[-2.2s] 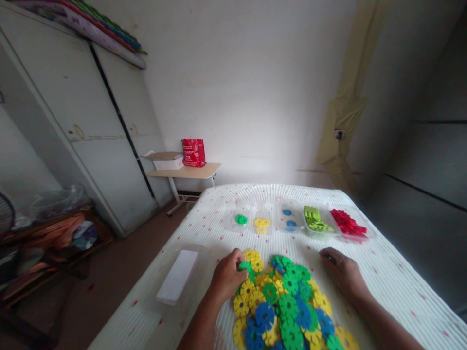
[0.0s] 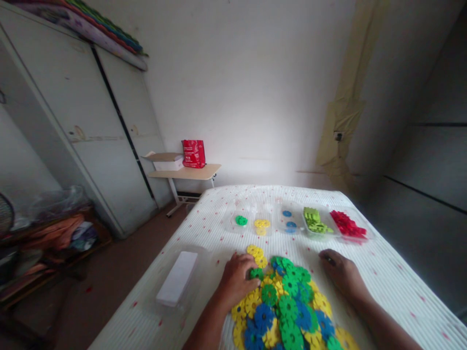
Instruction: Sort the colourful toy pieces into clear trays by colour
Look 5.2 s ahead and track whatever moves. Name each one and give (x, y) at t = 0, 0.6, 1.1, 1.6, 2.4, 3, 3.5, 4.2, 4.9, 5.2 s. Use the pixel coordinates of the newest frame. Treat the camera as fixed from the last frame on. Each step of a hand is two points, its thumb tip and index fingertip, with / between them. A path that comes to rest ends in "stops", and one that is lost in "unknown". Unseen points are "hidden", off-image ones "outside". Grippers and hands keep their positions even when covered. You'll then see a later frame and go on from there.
green snowflake disc: (255, 274) (257, 277) (251, 272) (240, 231) (235, 229) stops
yellow snowflake disc: (254, 252) (254, 252) (254, 252) (254, 252) (254, 252) (252, 250) (261, 217) (267, 215) stops
left hand: (256, 283)/(259, 270) (253, 279)/(255, 272) (248, 271)/(248, 269) (240, 227)/(236, 226) (234, 255)/(237, 254) (235, 254)/(237, 253) (234, 253)/(237, 254) (256, 258)/(261, 256) (282, 264)/(282, 259) (275, 257)/(276, 257)
right hand: (323, 260)/(319, 260) (323, 259)/(320, 260) (323, 260)/(320, 260) (323, 260)/(320, 261) (300, 255)/(294, 255) (253, 251)/(254, 243) (263, 221)/(261, 212) (316, 259)/(310, 259) stops

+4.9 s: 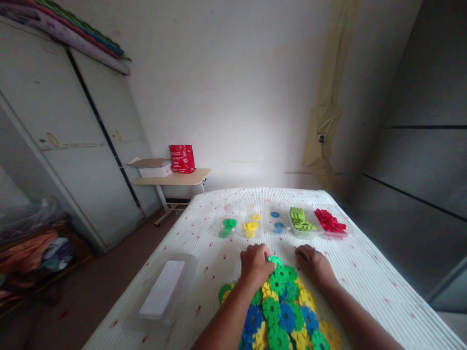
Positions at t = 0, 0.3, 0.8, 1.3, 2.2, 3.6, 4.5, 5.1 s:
green snowflake disc: (274, 262) (269, 260) (231, 226) hidden hidden hidden hidden hidden
left hand: (270, 264)/(270, 260) (263, 259)/(264, 258) (229, 217)/(226, 213) (230, 264)/(233, 266) (228, 262)/(231, 262) (229, 262)/(232, 264) (254, 331)/(250, 285) outside/(274, 317)
right hand: (300, 255)/(296, 258) (300, 255)/(296, 258) (300, 255)/(296, 258) (300, 255)/(296, 259) (254, 268)/(247, 261) (280, 303)/(274, 301) (311, 289)/(301, 273) outside/(289, 319)

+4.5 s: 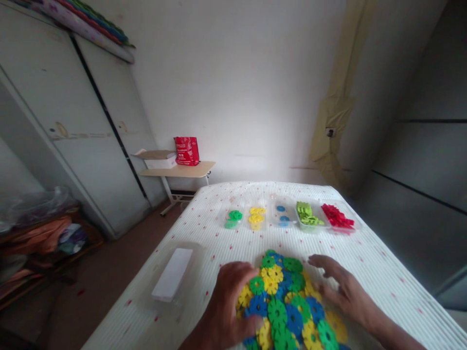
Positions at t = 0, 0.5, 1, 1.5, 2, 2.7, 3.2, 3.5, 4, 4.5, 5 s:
pile of colourful snowflake discs: (285, 304) (280, 295) (284, 279) (283, 285) stops
blue snowflake disc: hidden hidden hidden (257, 320) (258, 324) (259, 323) (260, 320) (259, 267) (282, 215) stops
left hand: (262, 316)/(258, 274) (272, 339)/(280, 304) (267, 300)/(268, 268) (248, 292)/(247, 288) (256, 334)/(266, 300) (263, 332)/(268, 319) (269, 324)/(264, 333) (264, 269)/(259, 280) (285, 213)/(279, 207) (236, 262)/(237, 262) (232, 261)/(232, 261)
right hand: (318, 281)/(307, 265) outside/(294, 307) (317, 298)/(303, 272) (331, 267)/(325, 259) (330, 266)/(324, 259) (328, 267)/(323, 262) (327, 271)/(323, 266) (327, 269)/(322, 266) (327, 269)/(322, 267) (335, 267)/(329, 262) (342, 292)/(332, 278)

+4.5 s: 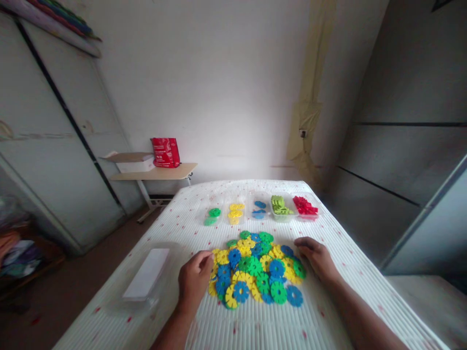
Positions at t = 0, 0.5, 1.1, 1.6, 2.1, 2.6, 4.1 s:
green snowflake disc: (299, 269) (298, 267) (300, 265) (276, 234) (265, 235) (266, 235) hidden
right hand: (299, 248)/(295, 244) (303, 267)/(296, 257) (302, 273)/(299, 263) (276, 236)/(274, 232) (267, 241)/(263, 234) (268, 240)/(267, 233) (280, 230)/(280, 232)

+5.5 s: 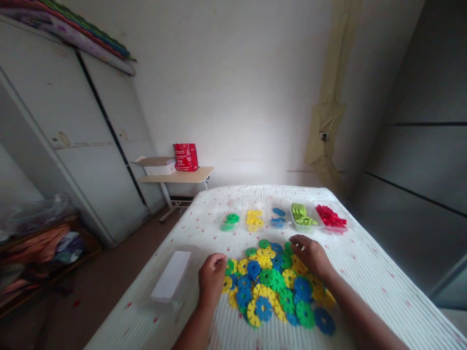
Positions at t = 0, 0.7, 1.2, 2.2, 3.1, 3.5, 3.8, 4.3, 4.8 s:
yellow snowflake disc: hidden hidden hidden (261, 249) (264, 249) (261, 226) (254, 222) hidden hidden
left hand: (225, 258)/(226, 257) (224, 258)/(227, 257) (224, 258)/(227, 257) (225, 258)/(227, 258) (225, 259)/(227, 258) (225, 259)/(228, 258) (224, 259)/(227, 258) (226, 268)/(231, 257) (224, 270)/(227, 264)
right hand: (293, 246)/(288, 244) (265, 253)/(267, 258) (269, 244)/(270, 252) (262, 249)/(256, 245) (265, 256)/(264, 248) (259, 230)/(259, 226) (264, 216)/(263, 211) (307, 243)/(305, 245) (307, 245)/(304, 247)

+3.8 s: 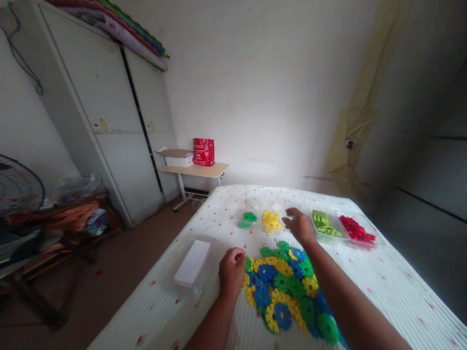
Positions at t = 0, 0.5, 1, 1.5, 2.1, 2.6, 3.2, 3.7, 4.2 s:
green snowflake disc: (248, 263) (245, 261) (244, 261) (255, 255) (267, 248) (249, 210) (251, 217) hidden hidden
blue snowflake disc: hidden (296, 253) (296, 253) (296, 253) (296, 253) (296, 253) (296, 253) (308, 251) (297, 266)
left hand: (242, 254)/(245, 254) (243, 264)/(248, 254) (242, 265)/(244, 260) unknown
right hand: (284, 218)/(284, 213) (330, 252)/(327, 254) (329, 254)/(325, 256) (330, 255)/(324, 255) (329, 255)/(324, 256) (330, 254)/(324, 255) (318, 252)/(312, 249) (308, 255)/(305, 249) (303, 275)/(291, 264)

